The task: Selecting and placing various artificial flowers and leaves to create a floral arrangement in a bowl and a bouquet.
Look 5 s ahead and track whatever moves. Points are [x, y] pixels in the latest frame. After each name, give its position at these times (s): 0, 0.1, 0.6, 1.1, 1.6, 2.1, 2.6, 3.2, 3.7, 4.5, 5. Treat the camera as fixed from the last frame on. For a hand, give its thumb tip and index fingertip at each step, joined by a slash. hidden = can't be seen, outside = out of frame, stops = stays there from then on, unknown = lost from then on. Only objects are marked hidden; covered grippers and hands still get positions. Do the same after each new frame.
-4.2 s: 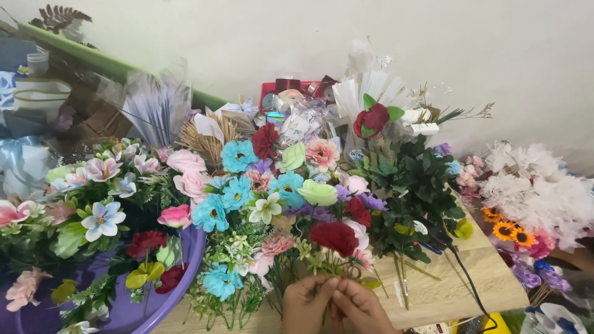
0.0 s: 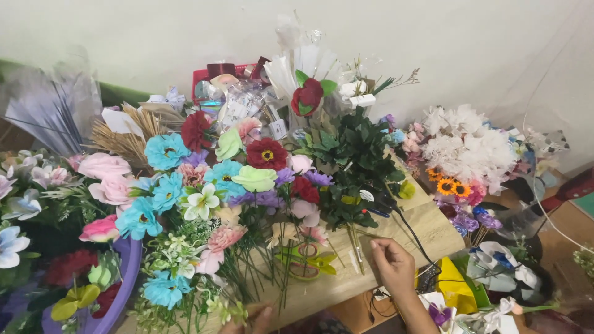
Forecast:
small pale green filler sprig: [228, 309] [229, 288] [248, 249] [249, 249] [271, 250] [267, 258] [267, 258] [267, 258] [267, 258] [267, 258] hidden
yellow-green leaf sprig: [322, 263] [322, 263] [322, 263] [317, 265] [355, 252] [342, 261] [317, 272] [325, 274] [316, 290] [275, 295] [254, 269]
bunch of dark green leaves: [351, 202] [351, 202] [351, 202] [351, 202] [351, 202] [351, 202] [351, 202] [351, 202] [351, 202] [358, 218] [308, 271]
left hand: [270, 307]/[273, 307] [267, 291]/[268, 284] [273, 266]/[273, 258] [277, 270]/[272, 269] [278, 271]/[280, 263] [264, 289]/[259, 294] [280, 283]/[284, 276] [267, 286]/[264, 270] [320, 281]/[318, 278] [277, 317]/[275, 298] [254, 287]/[252, 273]
right hand: [374, 247]/[370, 244] [375, 245]/[371, 243] [372, 247]/[369, 244] [321, 268]/[315, 254] [356, 261]/[355, 249] [342, 267]/[340, 261] [319, 278]/[320, 273] [327, 280]/[328, 271] [319, 295]/[318, 285] [365, 246]/[361, 241] [320, 294]/[312, 289]

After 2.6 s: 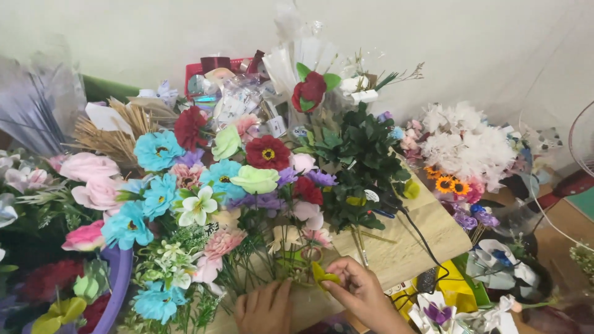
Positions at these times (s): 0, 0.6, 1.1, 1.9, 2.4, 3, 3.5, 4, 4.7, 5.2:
yellow-green leaf sprig: [323, 276] [331, 277] [323, 295] [279, 300] [258, 275] [238, 280] [245, 277] [258, 288] [271, 291] [275, 297]
bunch of dark green leaves: [353, 204] [353, 204] [353, 204] [364, 218] [313, 275] [289, 288] [292, 288] [294, 299] [301, 296] [307, 287]
left hand: [285, 289]/[289, 281] [269, 291]/[266, 273] [328, 285]/[324, 282] [282, 323]/[278, 303] [260, 294]/[257, 279] [244, 293]/[245, 285] [251, 292]/[253, 277] [256, 311]/[254, 299] [272, 316]/[271, 301] [276, 314]/[279, 301]
right hand: [326, 282]/[327, 276] [334, 284]/[335, 274] [326, 300]/[325, 289] [372, 247]/[368, 242] [327, 299]/[318, 293] [306, 306]/[293, 293] [313, 302]/[301, 301] [308, 310]/[294, 292] [318, 315]/[304, 288] unknown

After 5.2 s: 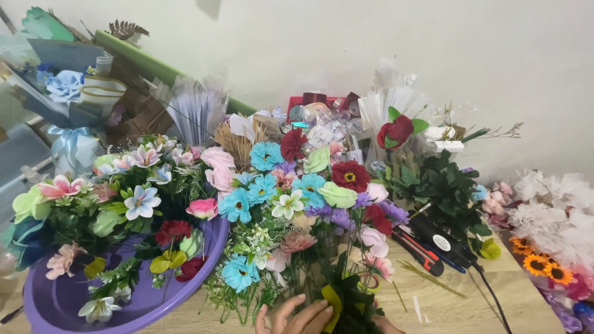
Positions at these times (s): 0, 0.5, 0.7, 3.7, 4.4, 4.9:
yellow-green leaf sprig: [331, 304] [343, 331] outside hidden hidden hidden
bunch of dark green leaves: [355, 317] [355, 320] [379, 327] [423, 251] stops
red poppy with yellow center: [173, 232] [173, 232] [173, 232] [243, 311] [226, 302] [316, 242]
yellow-green leaf sprig: [168, 261] [168, 261] [168, 261] [318, 329] [329, 271] [377, 275]
left hand: [330, 319]/[335, 308] outside outside/[374, 329] [269, 317]/[266, 314] [253, 321]/[263, 327] [314, 266]/[324, 262]

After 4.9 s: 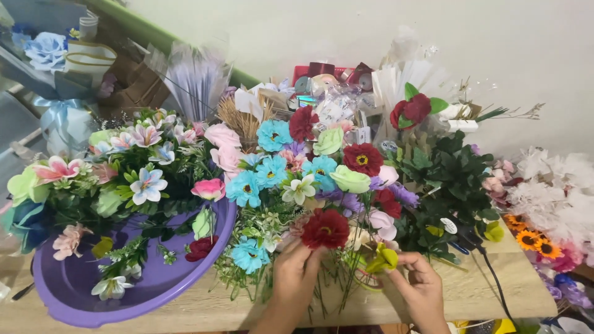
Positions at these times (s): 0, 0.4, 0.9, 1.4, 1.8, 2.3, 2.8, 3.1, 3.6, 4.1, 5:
yellow-green leaf sprig: hidden hidden hidden hidden hidden hidden [433, 233] [407, 237] [360, 261] [348, 255] [341, 258]
bunch of dark green leaves: [425, 234] [425, 234] [425, 234] [425, 234] [425, 234] [425, 234] [425, 247] [397, 250] [371, 253] [358, 249] [353, 250]
red poppy with yellow center: [325, 229] [328, 198] [326, 217] stops
yellow-green leaf sprig: [381, 259] [407, 266] [415, 276] [392, 284] [376, 282] [350, 301] [345, 282] [335, 256] [325, 242] [315, 238] [317, 240]
left hand: [319, 249]/[329, 246] [328, 215]/[328, 216] [331, 248]/[311, 241] [400, 316]/[387, 272] [382, 294]/[383, 277] [351, 300]/[349, 289] [333, 286]/[337, 278] [338, 265]/[334, 258] [323, 253]/[323, 242] [317, 247]/[314, 236] [318, 246]/[313, 237]
right hand: [388, 271]/[391, 261] [413, 277]/[417, 269] [419, 285]/[422, 278] [400, 293]/[406, 285] [420, 282]/[414, 274] [422, 261]/[434, 257] [438, 275]/[460, 252] [425, 275]/[436, 256] [387, 278]/[394, 275] [378, 279]/[377, 275] [375, 281]/[372, 278]

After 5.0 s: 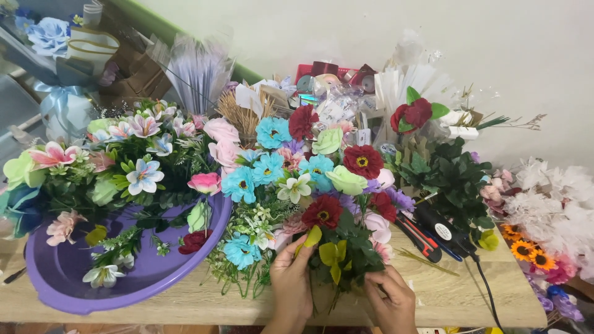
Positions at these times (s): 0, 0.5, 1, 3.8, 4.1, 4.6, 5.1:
bunch of dark green leaves: [345, 250] [346, 251] [344, 255] [422, 224] stops
light green rose: [199, 216] [199, 216] [199, 216] [199, 216] [191, 206] [230, 213] [311, 217]
left hand: [311, 245]/[307, 235] [308, 247]/[305, 237] [310, 257]/[311, 249] [167, 218]/[176, 215] [148, 219]/[160, 210] [254, 250]/[240, 262] [299, 242]/[307, 247]
right hand: [365, 282]/[363, 279] [363, 282]/[363, 280] [357, 285]/[363, 289] [399, 260]/[397, 241] [394, 261]/[393, 241] [344, 263]/[341, 255] [338, 271]/[328, 265]

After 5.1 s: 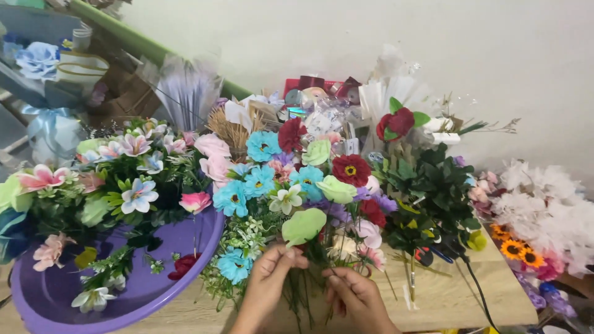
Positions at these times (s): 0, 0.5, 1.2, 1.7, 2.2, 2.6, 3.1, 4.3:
light green rose: [303, 226] [300, 229] [293, 250] [273, 258] [272, 255] [249, 150] [301, 153] [299, 159]
dark green rose leaf sprig: [316, 252] [314, 258] [315, 278] [316, 278] [345, 300] [382, 284] [383, 285] [345, 292]
left hand: [292, 252]/[301, 257] [303, 260]/[300, 256] [309, 274]/[309, 268] [318, 282]/[322, 284] [315, 278]/[322, 279] [284, 163]/[281, 155] [282, 160]/[281, 153] [347, 309]/[346, 299]
right hand: [333, 279]/[323, 274] [324, 289]/[315, 289] [329, 294]/[319, 289] [330, 298]/[325, 275] [354, 313]/[346, 295] [395, 304]/[381, 277] [387, 295]/[383, 278] [410, 275]/[413, 270]

